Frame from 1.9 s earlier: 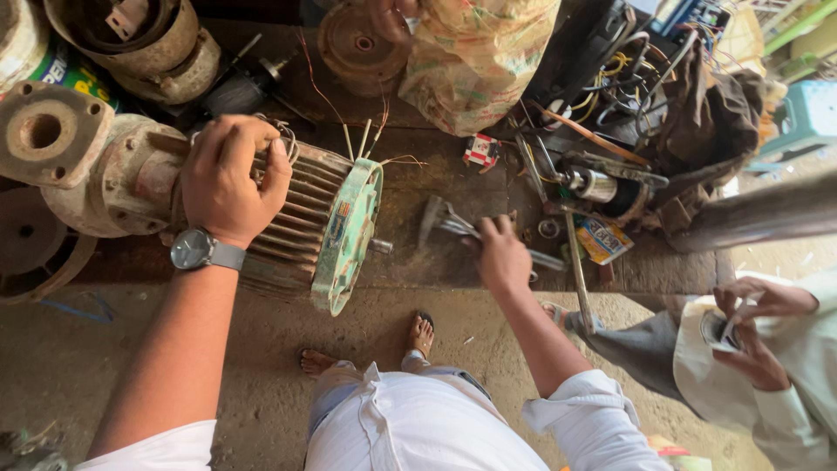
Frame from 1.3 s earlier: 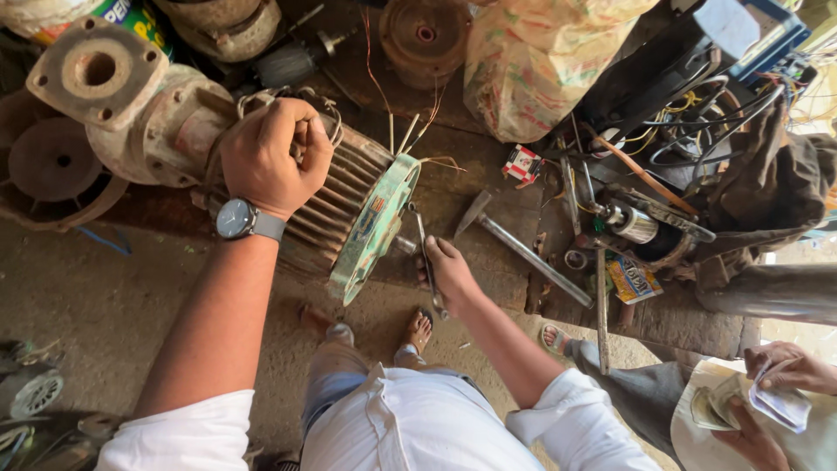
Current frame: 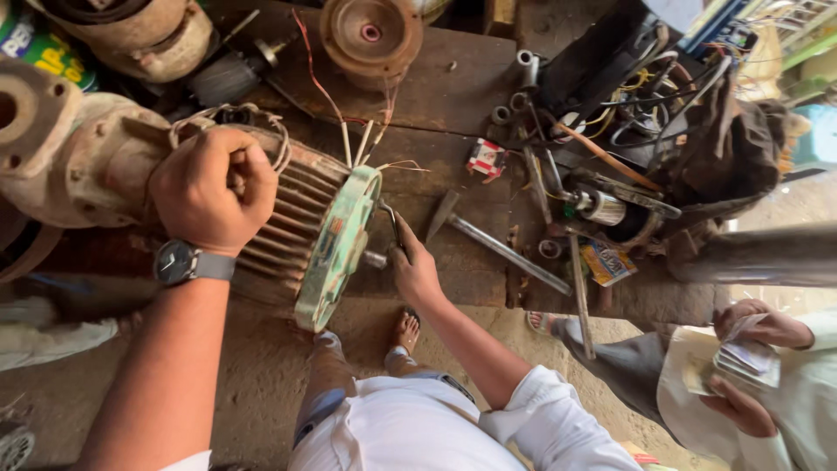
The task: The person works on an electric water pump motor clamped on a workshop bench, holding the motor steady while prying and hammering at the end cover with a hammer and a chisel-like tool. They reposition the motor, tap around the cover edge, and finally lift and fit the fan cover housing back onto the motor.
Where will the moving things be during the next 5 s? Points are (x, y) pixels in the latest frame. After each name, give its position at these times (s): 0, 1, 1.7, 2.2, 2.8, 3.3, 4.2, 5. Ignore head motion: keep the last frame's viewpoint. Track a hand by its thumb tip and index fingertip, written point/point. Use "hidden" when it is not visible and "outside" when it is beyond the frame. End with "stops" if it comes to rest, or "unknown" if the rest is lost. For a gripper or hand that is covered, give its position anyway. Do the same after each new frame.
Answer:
steel offset ring spanner: (398, 235) (418, 253) (426, 199) (421, 178) (417, 187) (412, 171) (426, 159) (413, 189)
left hand: (253, 142)/(247, 153) (261, 132)/(257, 141) (267, 126)/(261, 133) stops
right hand: (394, 249)/(396, 212) (407, 232)/(394, 209) (421, 205)/(409, 195) (404, 192)/(392, 183) (413, 209)/(398, 205) (402, 195)/(379, 186) (402, 203)/(390, 195) (407, 217)/(390, 210)

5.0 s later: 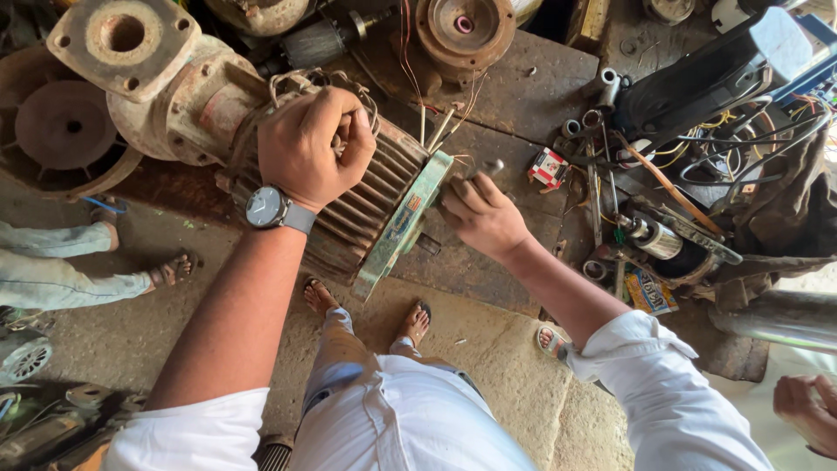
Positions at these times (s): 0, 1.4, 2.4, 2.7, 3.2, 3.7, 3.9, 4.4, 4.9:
steel offset ring spanner: (468, 184) (466, 171) (493, 173) (485, 160) (489, 162) (496, 157) (506, 162) (483, 155) (488, 172)
right hand: (456, 210)/(442, 200) (452, 207)/(432, 196) (459, 205)/(455, 195) (462, 196)/(450, 183) (465, 186)/(447, 176) (470, 190)/(453, 178) (482, 193)/(472, 183) (467, 188)/(446, 188) (468, 204)/(445, 196)

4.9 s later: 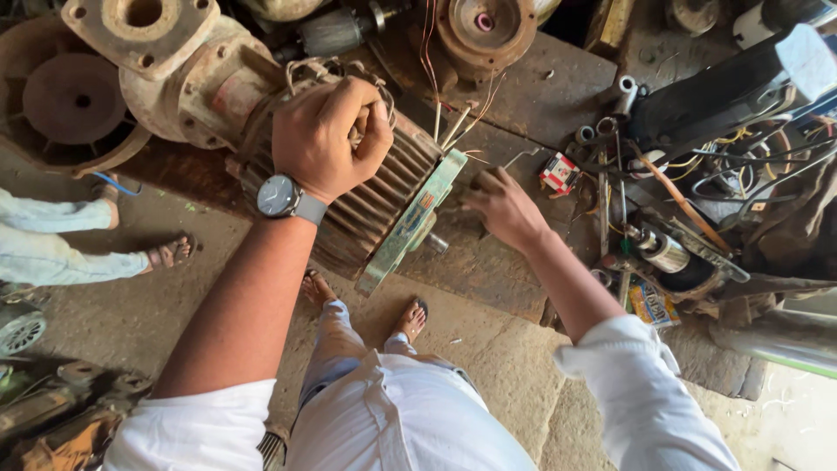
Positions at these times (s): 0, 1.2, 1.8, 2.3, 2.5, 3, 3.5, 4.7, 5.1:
steel offset ring spanner: (497, 174) (488, 179) (487, 176) (505, 169) (492, 159) (501, 174) (494, 155) (489, 166) (493, 161)
right hand: (475, 205)/(452, 195) (463, 207)/(444, 196) (461, 204)/(452, 197) (471, 204)/(462, 194) (467, 196)/(451, 186) (460, 202)/(455, 187) (457, 190)/(447, 181) (452, 197)/(446, 170) (466, 201)/(457, 185)

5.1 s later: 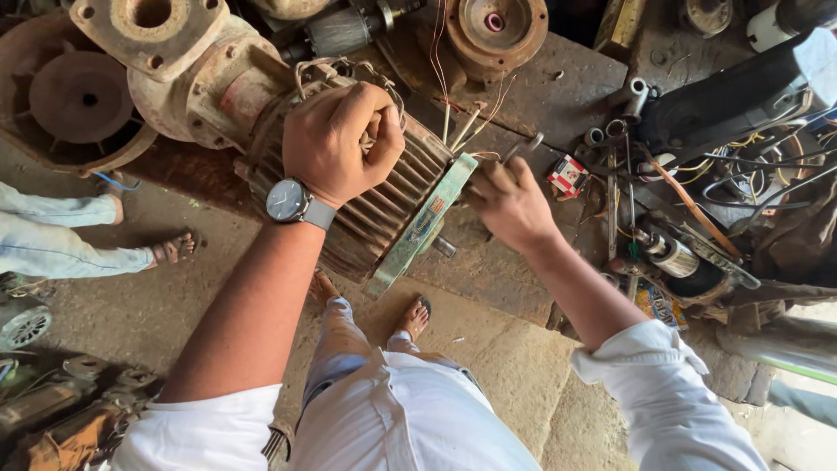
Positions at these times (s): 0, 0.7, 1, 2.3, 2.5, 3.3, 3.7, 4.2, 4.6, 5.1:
steel offset ring spanner: (501, 164) (512, 160) (497, 167) (511, 161) (496, 159) (493, 183) (498, 188) (495, 178) stops
right hand: (473, 203)/(464, 187) (474, 196)/(470, 179) (455, 202)/(451, 174) (469, 198)/(473, 180) (453, 197)/(449, 168) (475, 202)/(463, 189) (476, 200)/(461, 190) (496, 172)/(500, 173) (483, 193)/(513, 178) (492, 168)/(515, 172)

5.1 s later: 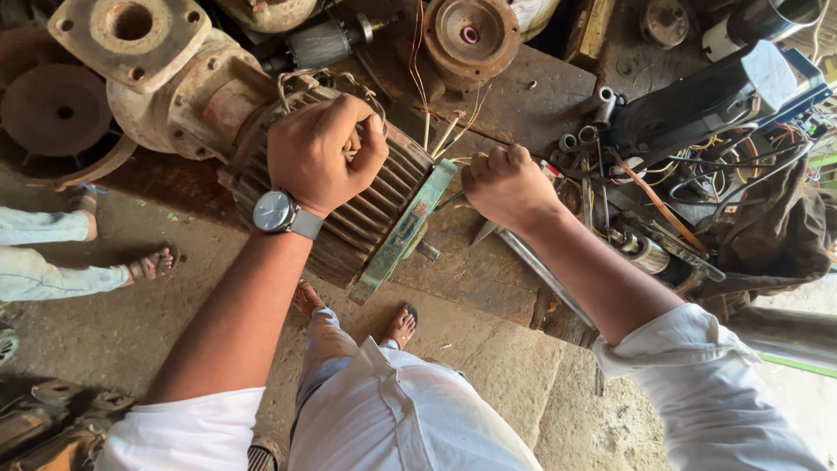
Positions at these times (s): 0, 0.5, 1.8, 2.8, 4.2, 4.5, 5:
steel offset ring spanner: (479, 184) (481, 175) (473, 176) (490, 213) (543, 196) stops
metal-handled hammer: (531, 262) (531, 262) (531, 262) (531, 262) (594, 318) (480, 313) (504, 300)
right hand: (473, 174)/(495, 177) (466, 203)/(505, 170) (460, 201)/(510, 166) (474, 230)/(522, 216) (604, 313)/(560, 307) (490, 313)/(488, 287) (495, 297)/(515, 273)

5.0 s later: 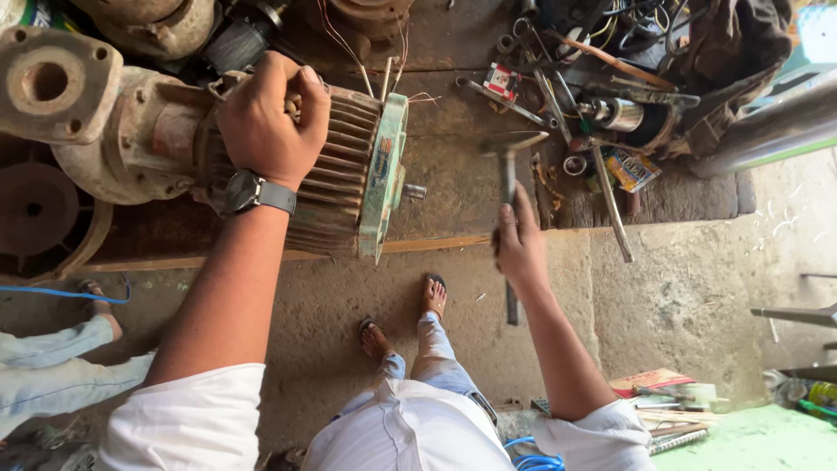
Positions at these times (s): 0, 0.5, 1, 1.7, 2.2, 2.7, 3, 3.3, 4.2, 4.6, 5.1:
metal-handled hammer: (510, 209) (481, 177) (473, 187) stops
left hand: (314, 64)/(300, 77) (317, 64)/(304, 78) (317, 51)/(307, 64) (313, 45)/(302, 66) (335, 74)/(315, 74) outside outside outside outside outside outside
right hand: (502, 213)/(512, 185) (483, 190)/(488, 166) (406, 179)/(415, 188) (417, 156)/(409, 204) (450, 201)/(451, 201) (466, 194)/(467, 193) (465, 188)/(463, 183) (466, 194)/(469, 183) (487, 194)/(490, 184) (478, 203)/(484, 191) (477, 200)/(480, 193)

